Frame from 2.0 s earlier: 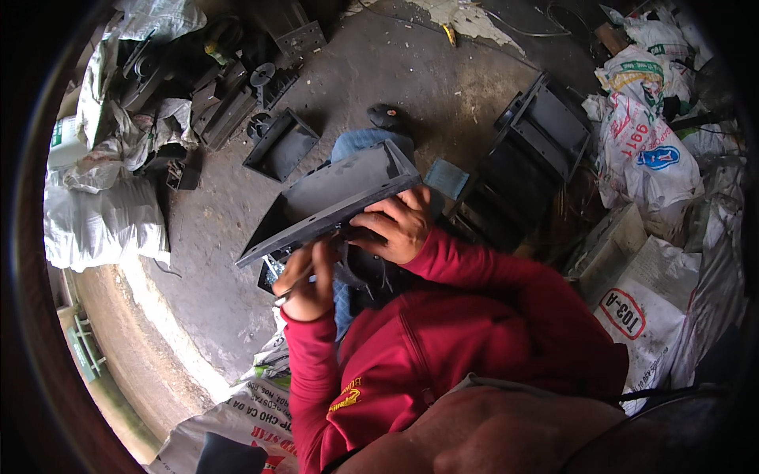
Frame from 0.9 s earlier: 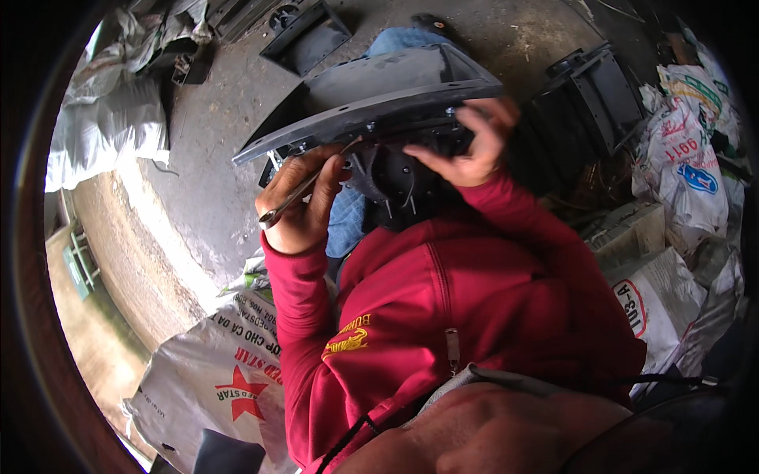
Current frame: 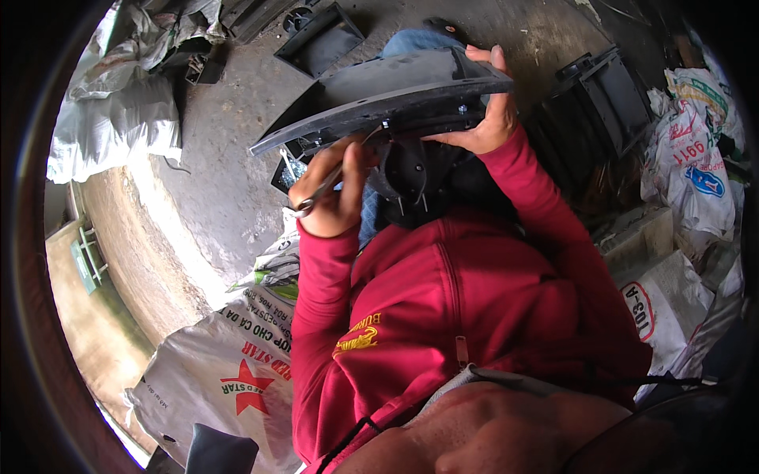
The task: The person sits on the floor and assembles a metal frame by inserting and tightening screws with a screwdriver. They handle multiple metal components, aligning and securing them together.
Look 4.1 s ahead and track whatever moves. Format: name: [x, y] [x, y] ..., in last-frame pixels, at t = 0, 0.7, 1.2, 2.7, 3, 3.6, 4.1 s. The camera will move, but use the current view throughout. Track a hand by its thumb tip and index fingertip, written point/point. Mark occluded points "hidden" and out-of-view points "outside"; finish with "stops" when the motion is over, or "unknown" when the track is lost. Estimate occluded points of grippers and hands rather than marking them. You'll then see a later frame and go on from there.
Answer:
small steel wrench: [334, 174] [334, 172] [324, 160] [331, 158] [329, 164] [386, 154] [311, 166]
left hand: [354, 150]/[357, 142] [351, 149]/[359, 136] [334, 140]/[353, 134] [360, 138]/[368, 133] [356, 142]/[367, 134] [388, 133]/[379, 127] [334, 138]/[349, 128]
right hand: [424, 134]/[499, 51] [424, 134]/[483, 51] [422, 137]/[470, 55] [424, 137]/[471, 58] [426, 132]/[482, 51] [417, 136]/[469, 54] [424, 128]/[486, 50]

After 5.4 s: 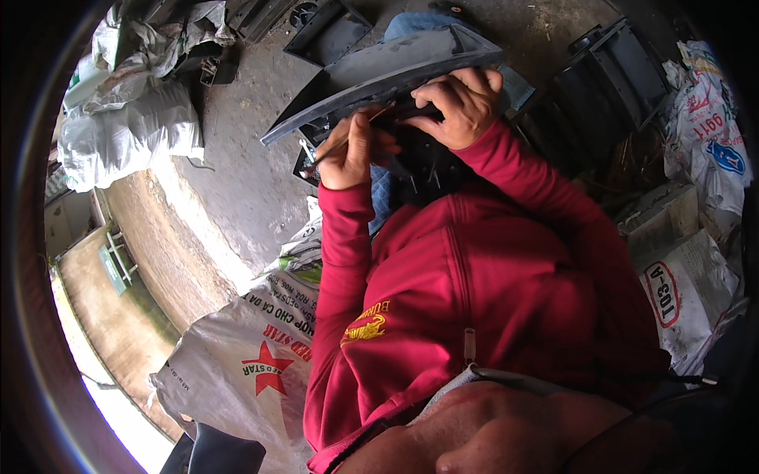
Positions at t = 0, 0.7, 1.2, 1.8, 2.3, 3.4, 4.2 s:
dark gray metal housing assembly: [387, 95] [384, 87] [388, 87] [392, 90] [393, 79] [380, 72] [380, 81]
small steel wrench: [340, 145] [381, 144] [348, 147] [329, 162] [407, 136] [416, 118] [408, 144]
left hand: [358, 117]/[378, 111] [394, 118]/[391, 107] [373, 117]/[380, 108] [366, 125]/[374, 110] [432, 106]/[441, 89] [423, 106]/[425, 85] [425, 112]/[421, 97]
right hand: [409, 117]/[420, 97] [408, 119]/[419, 101] [405, 118]/[427, 107] [462, 106]/[506, 47] [441, 106]/[428, 30] [423, 108]/[377, 32] [424, 110]/[391, 38]

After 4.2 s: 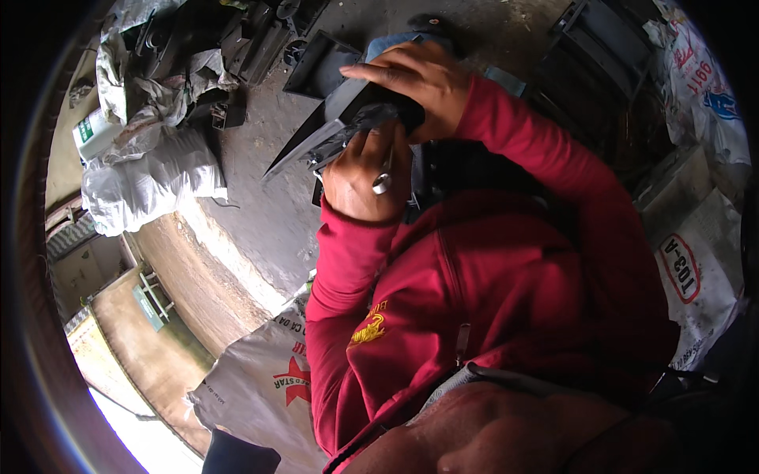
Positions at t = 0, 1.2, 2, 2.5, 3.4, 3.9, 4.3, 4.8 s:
dark gray metal housing assembly: [353, 113] [357, 119] [356, 123] [360, 116] [367, 115] [363, 113] [369, 110] [358, 115]
small steel wrench: [387, 164] [361, 154] [363, 155] [395, 158] [330, 166] [404, 152] [340, 154] [405, 154]
left hand: [395, 132]/[389, 119] [385, 130]/[392, 117] [385, 129]/[394, 120] [405, 126]/[407, 110] [358, 134]/[374, 124] [409, 118]/[410, 105] [360, 129]/[379, 116] [409, 118]/[408, 111]
right hand: [402, 128]/[349, 75] [414, 122]/[376, 53] [421, 114]/[382, 49] [412, 128]/[365, 59] [414, 134]/[371, 51] [414, 130]/[367, 55] [417, 129]/[378, 47] [415, 123]/[363, 56]

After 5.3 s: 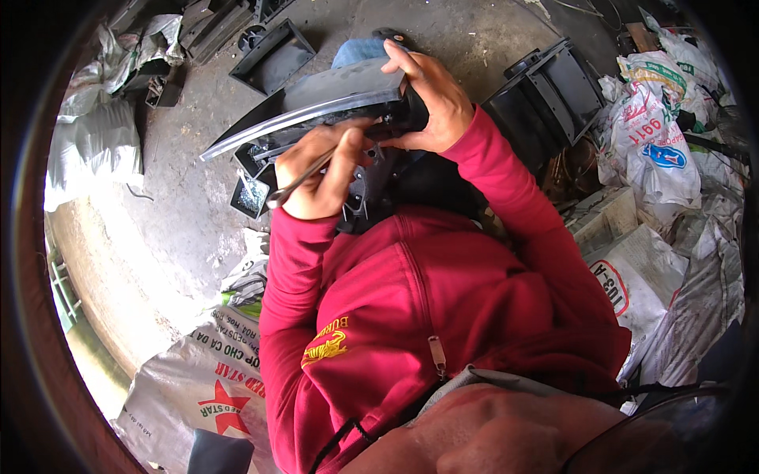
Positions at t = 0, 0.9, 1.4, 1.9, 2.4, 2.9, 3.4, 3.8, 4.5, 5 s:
dark gray metal housing assembly: [334, 116] [335, 116] [325, 135] [334, 121] [337, 120] [337, 120] [341, 119] [340, 116] stops
small steel wrench: [318, 166] [338, 156] [215, 214] [245, 180] [228, 185] [240, 189] [285, 171] [224, 200] [226, 202] [256, 175]
left hand: [357, 136]/[366, 129] [377, 128]/[389, 124] [235, 172]/[256, 156] [263, 153]/[274, 153] [222, 170]/[247, 162] [264, 171]/[261, 158] [284, 150]/[280, 143] [241, 172]/[249, 162] [241, 174]/[250, 163] [276, 157]/[274, 142]
right hand: [383, 138]/[386, 45] [391, 134]/[392, 48] [398, 175]/[404, 135] [300, 162]/[292, 141] [305, 161]/[294, 142] [306, 163]/[295, 145] [304, 162]/[299, 148] [303, 161]/[305, 153] stops

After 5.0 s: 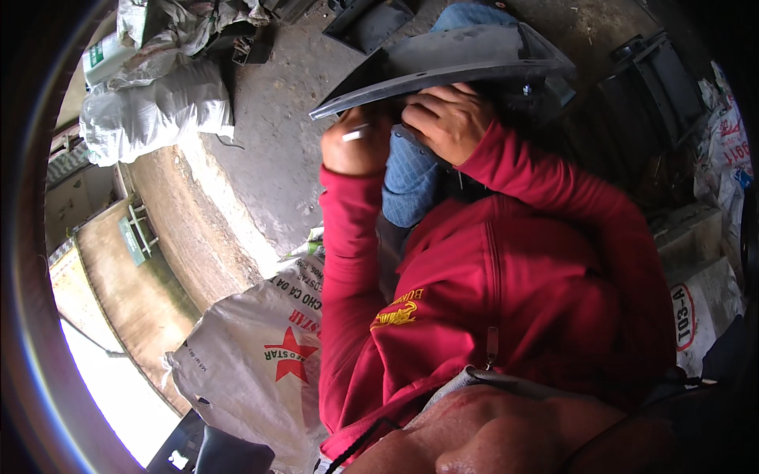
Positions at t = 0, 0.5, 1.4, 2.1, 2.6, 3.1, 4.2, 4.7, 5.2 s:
small steel wrench: [358, 132] [354, 153] [377, 136] [377, 139] [336, 150] [330, 134] [356, 142] [326, 150] [334, 136]
left hand: [381, 115]/[379, 100] [380, 118]/[379, 110] [386, 112]/[382, 102] [381, 108]/[375, 99] [362, 122]/[364, 115] [341, 119]/[359, 111] [378, 109]/[374, 104] [351, 123]/[362, 117] [347, 115]/[366, 111]

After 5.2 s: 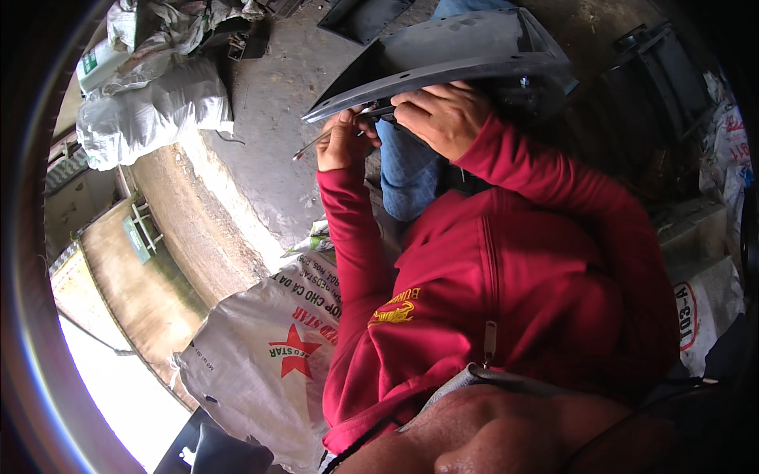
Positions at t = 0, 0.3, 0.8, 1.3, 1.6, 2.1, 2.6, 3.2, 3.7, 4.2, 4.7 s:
small steel wrench: [330, 132] [329, 146] [326, 136] [372, 147] [357, 157] [315, 142] [333, 156] [383, 164] [330, 166] [326, 174] [364, 161]
left hand: [342, 110]/[362, 105] [357, 116]/[360, 111] [345, 107]/[364, 101] [381, 109]/[379, 102] [370, 104]/[379, 100] [303, 128]/[325, 124] [353, 137]/[353, 119] [385, 122]/[382, 116] [345, 118]/[362, 113] [332, 127]/[359, 121] [371, 111]/[371, 112]

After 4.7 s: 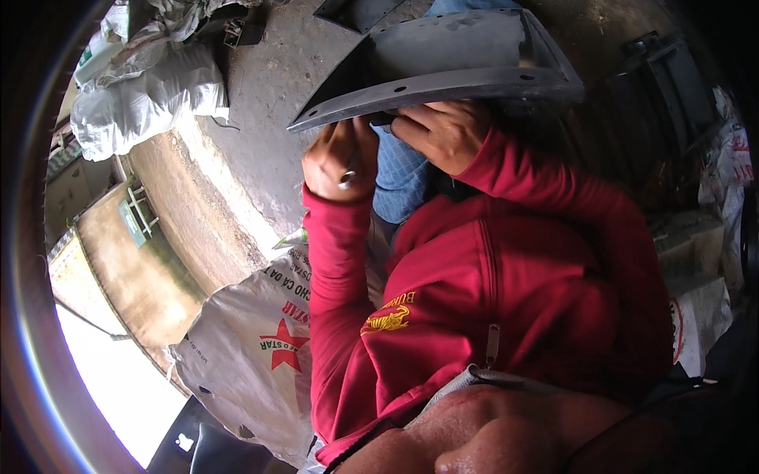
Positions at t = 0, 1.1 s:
small steel wrench: [351, 168] [327, 168]

